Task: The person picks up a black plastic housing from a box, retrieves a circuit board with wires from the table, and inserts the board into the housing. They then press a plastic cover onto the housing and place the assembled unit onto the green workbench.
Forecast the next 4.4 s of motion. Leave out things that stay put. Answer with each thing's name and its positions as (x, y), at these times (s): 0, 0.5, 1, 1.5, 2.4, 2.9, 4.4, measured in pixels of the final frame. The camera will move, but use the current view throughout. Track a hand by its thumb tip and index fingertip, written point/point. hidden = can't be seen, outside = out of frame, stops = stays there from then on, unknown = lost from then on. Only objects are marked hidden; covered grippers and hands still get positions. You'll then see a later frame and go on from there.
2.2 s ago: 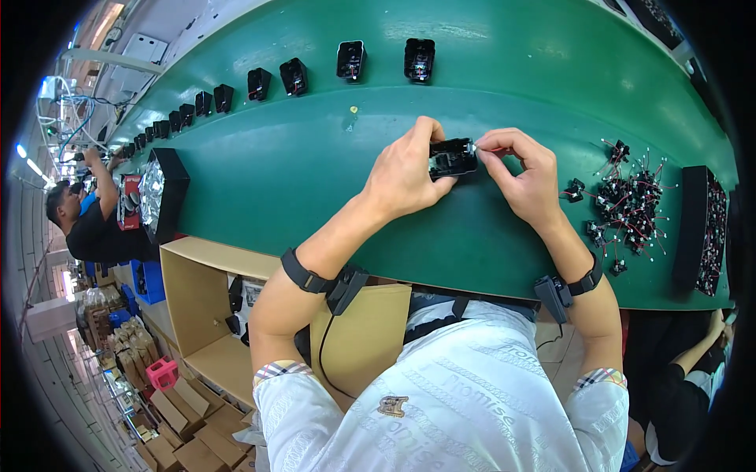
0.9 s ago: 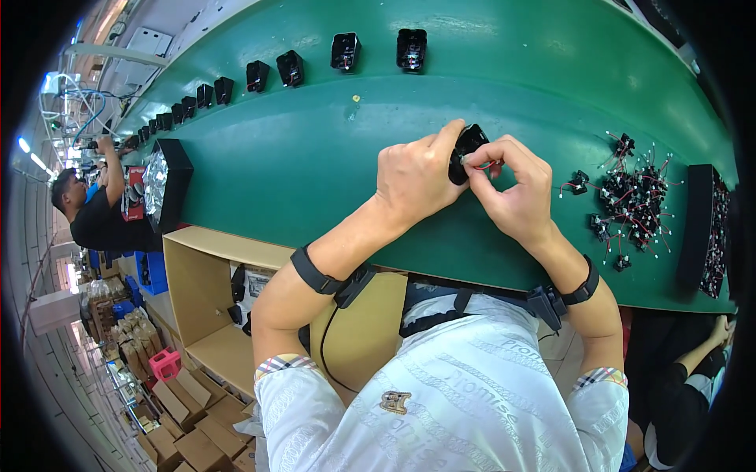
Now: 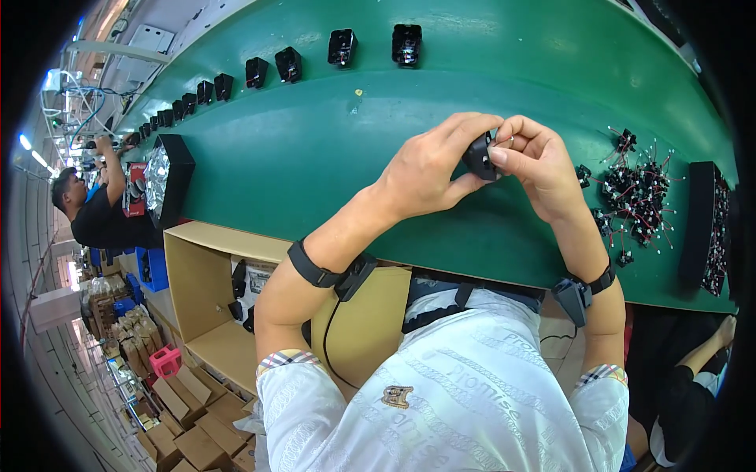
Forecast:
black plastic housing: (480, 156) (478, 165) (466, 163) (474, 156) (474, 154) (471, 163) (456, 89)
left hand: (485, 169)/(496, 120) (475, 188)/(483, 135) (470, 175)/(497, 132) (468, 165)/(494, 114) (471, 165)/(483, 107) (467, 180)/(473, 123) (437, 145)/(420, 83)
right hand: (493, 153)/(502, 140) (493, 158)/(500, 147) (499, 164)/(512, 153) (495, 162)/(510, 152) (492, 176)/(508, 154) (496, 168)/(499, 147) (456, 117)/(459, 78)

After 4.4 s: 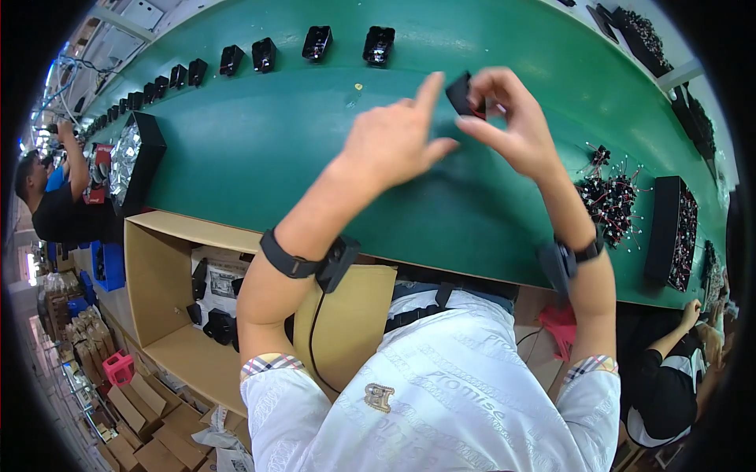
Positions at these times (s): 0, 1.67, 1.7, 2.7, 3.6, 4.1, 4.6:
black plastic housing: (465, 97) (455, 49) stops
black plastic housing: hidden hidden hidden (483, 148) (478, 124) stops
black plastic housing: hidden hidden hidden (471, 180) (439, 168) stops
small circuit board with wires: hidden (558, 185) (558, 185) (509, 182) stops
small circuit board with wires: hidden hidden hidden (540, 163) (514, 162) (523, 151) (525, 138)
left hand: (445, 145)/(438, 86) (264, 258)/(259, 246) (258, 259)/(252, 246) (490, 163)/(476, 133) (484, 96)/(487, 116) (477, 84)/(498, 117) (484, 87)/(490, 111)
right hand: (470, 120)/(474, 87) (556, 193)/(559, 187) (556, 190)/(559, 185) (543, 154)/(550, 160) (526, 167)/(523, 161) (534, 152)/(533, 146) (537, 146)/(538, 142)

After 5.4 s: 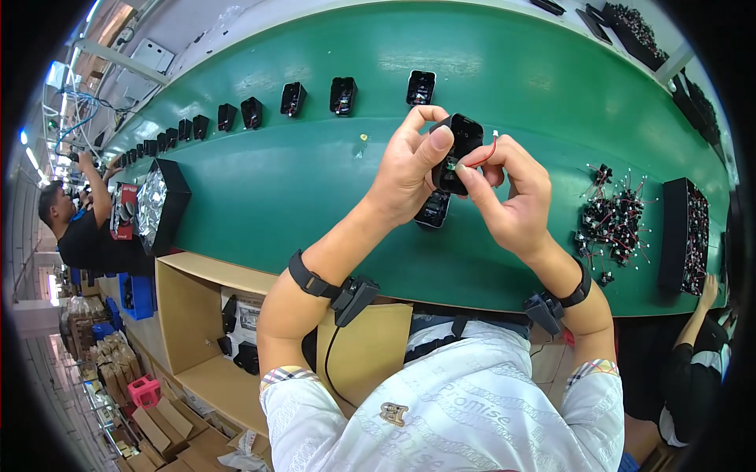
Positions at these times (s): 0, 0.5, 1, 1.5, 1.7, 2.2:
black plastic housing: (456, 153) (460, 157) (467, 161) (472, 173) (469, 179) (469, 98)
left hand: (439, 125)/(448, 119) (455, 131)/(465, 126) (455, 132)/(479, 124) (457, 139)/(457, 124) (452, 138)/(458, 145) (438, 170)/(410, 150)
right hand: (466, 174)/(473, 169) (463, 194)/(471, 168) (476, 199)/(477, 169) (489, 201)/(472, 176) (489, 205)/(465, 187) (470, 123)/(476, 106)

